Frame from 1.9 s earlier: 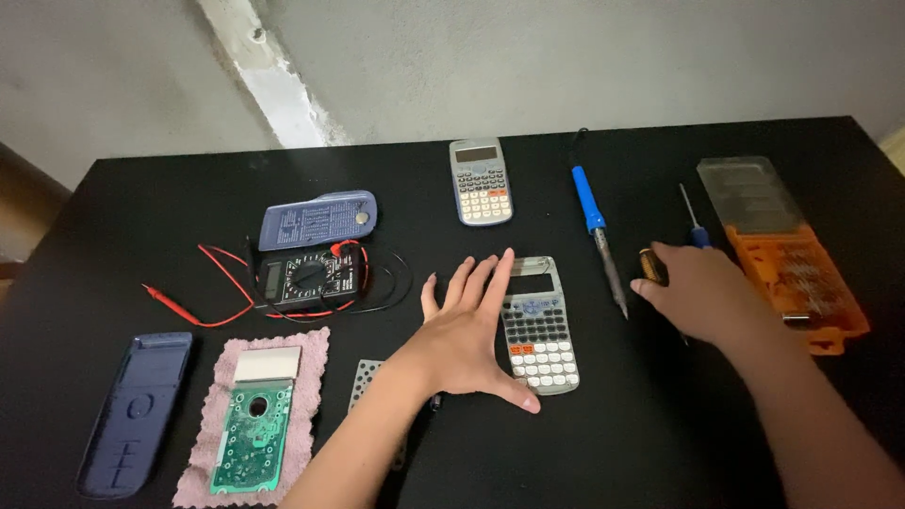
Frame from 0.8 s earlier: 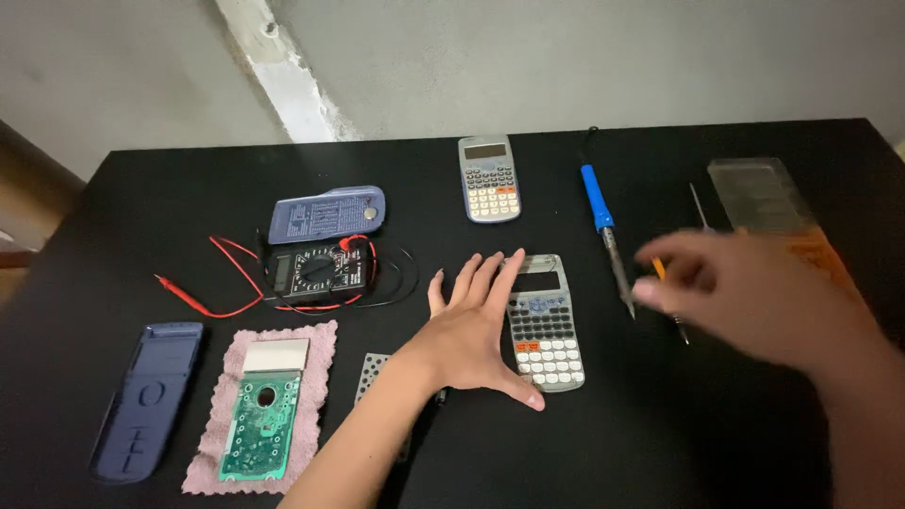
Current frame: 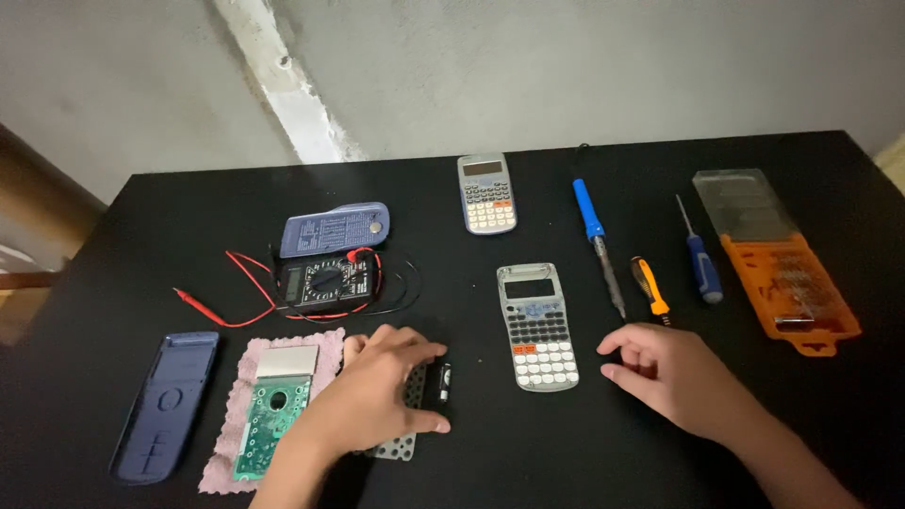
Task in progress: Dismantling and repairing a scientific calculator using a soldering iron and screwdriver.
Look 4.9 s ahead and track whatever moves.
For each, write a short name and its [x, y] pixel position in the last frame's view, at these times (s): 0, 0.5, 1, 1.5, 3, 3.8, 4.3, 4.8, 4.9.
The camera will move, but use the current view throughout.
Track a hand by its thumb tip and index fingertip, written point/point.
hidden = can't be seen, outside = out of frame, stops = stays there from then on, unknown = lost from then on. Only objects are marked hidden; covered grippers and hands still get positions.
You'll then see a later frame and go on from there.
small black cylindrical battery: [444, 382] [449, 379] [549, 357] [554, 387] [549, 374] [554, 406] [533, 384] stops
left hand: [439, 437]/[440, 358] [452, 406]/[450, 359] [554, 394]/[543, 330] [559, 413]/[542, 375] [533, 389]/[535, 367] [562, 426]/[540, 424] [524, 383]/[526, 367] [531, 395]/[547, 381] [532, 393]/[544, 386]
right hand: [612, 379]/[603, 360] [611, 373]/[603, 352] [553, 378]/[534, 351] [568, 395]/[540, 376] [569, 386]/[557, 356] [562, 395]/[549, 369] [550, 407]/[545, 391] [535, 420]/[548, 343] [536, 422]/[532, 363]

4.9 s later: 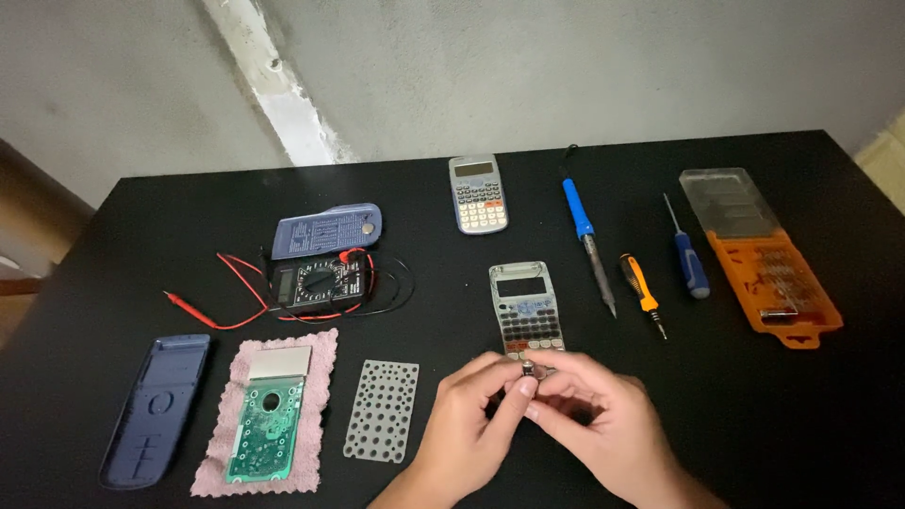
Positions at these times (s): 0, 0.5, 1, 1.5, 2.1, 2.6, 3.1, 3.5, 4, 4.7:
small black cylindrical battery: [529, 370] [596, 329] [580, 316] [569, 311] hidden hidden hidden [565, 340] [536, 276] [517, 283]
gray calculator front shell with keys: [527, 324] [527, 324] [527, 324] [525, 327] [526, 331] [526, 349] [527, 378] [528, 381] [522, 373] [529, 368]
left hand: [528, 387]/[540, 379] [531, 440]/[489, 297] [514, 408]/[494, 253] [518, 399]/[495, 251] [517, 403]/[497, 255] [518, 423]/[492, 268] [508, 459]/[497, 294] [506, 460]/[492, 293] [508, 457]/[504, 290] [510, 461]/[488, 298]
right hand: [531, 416]/[527, 358] [602, 334]/[598, 307] [582, 316]/[572, 302] [567, 316]/[565, 302] [564, 322]/[552, 305] [563, 337]/[550, 321] [572, 365]/[555, 341] [573, 359]/[559, 327] [547, 291]/[528, 266] [525, 291]/[509, 271]

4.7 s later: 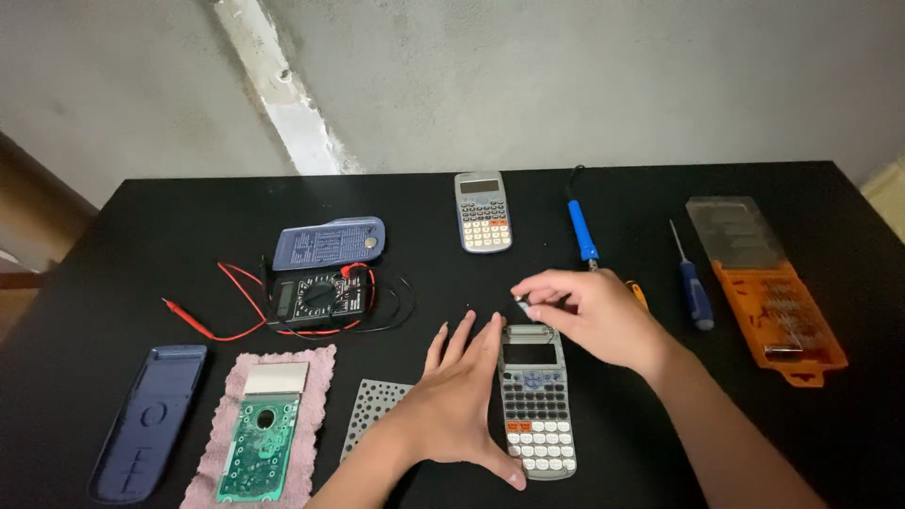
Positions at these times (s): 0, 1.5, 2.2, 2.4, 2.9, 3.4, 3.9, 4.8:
small black cylindrical battery: [526, 305] hidden hidden [526, 334] [538, 338] [551, 341] [563, 345] [562, 350]
gray calculator front shell with keys: [537, 400] [541, 402] [544, 403] [544, 404] [543, 404] [528, 386] [514, 382] [510, 374]
left hand: [513, 492]/[496, 319] [519, 488]/[509, 305] [524, 487]/[505, 309] [524, 489]/[503, 312] [525, 489]/[503, 312] [496, 457]/[483, 311] [525, 409]/[499, 343] [537, 397]/[497, 337]
right hand: [534, 314]/[518, 293] [528, 332]/[524, 327] [534, 334]/[525, 331] [534, 335]/[524, 331] [524, 333]/[524, 335] [541, 317]/[539, 315] [556, 332]/[546, 324] [566, 340]/[556, 335]

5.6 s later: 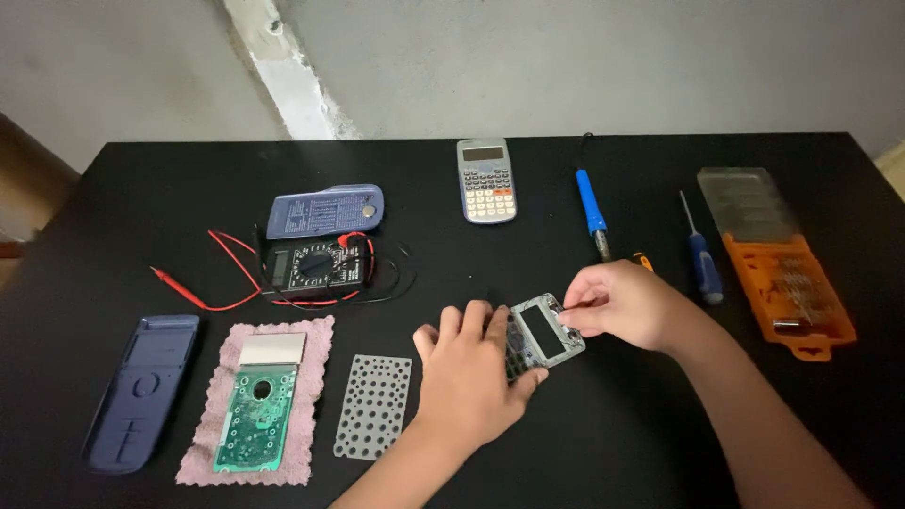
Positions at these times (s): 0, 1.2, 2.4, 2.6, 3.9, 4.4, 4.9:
small black cylindrical battery: [564, 320] [565, 322] [565, 320] [565, 320] [566, 321] [556, 314] [527, 311]
gray calculator front shell with keys: [512, 348] [513, 347] [514, 345] [515, 345] [518, 348] [526, 360] [529, 381]
left hand: [538, 371]/[499, 311] [538, 373]/[501, 312] [539, 373]/[500, 311] [539, 372]/[499, 310] [544, 372]/[505, 310] [545, 379]/[500, 294] [526, 374]/[476, 297]

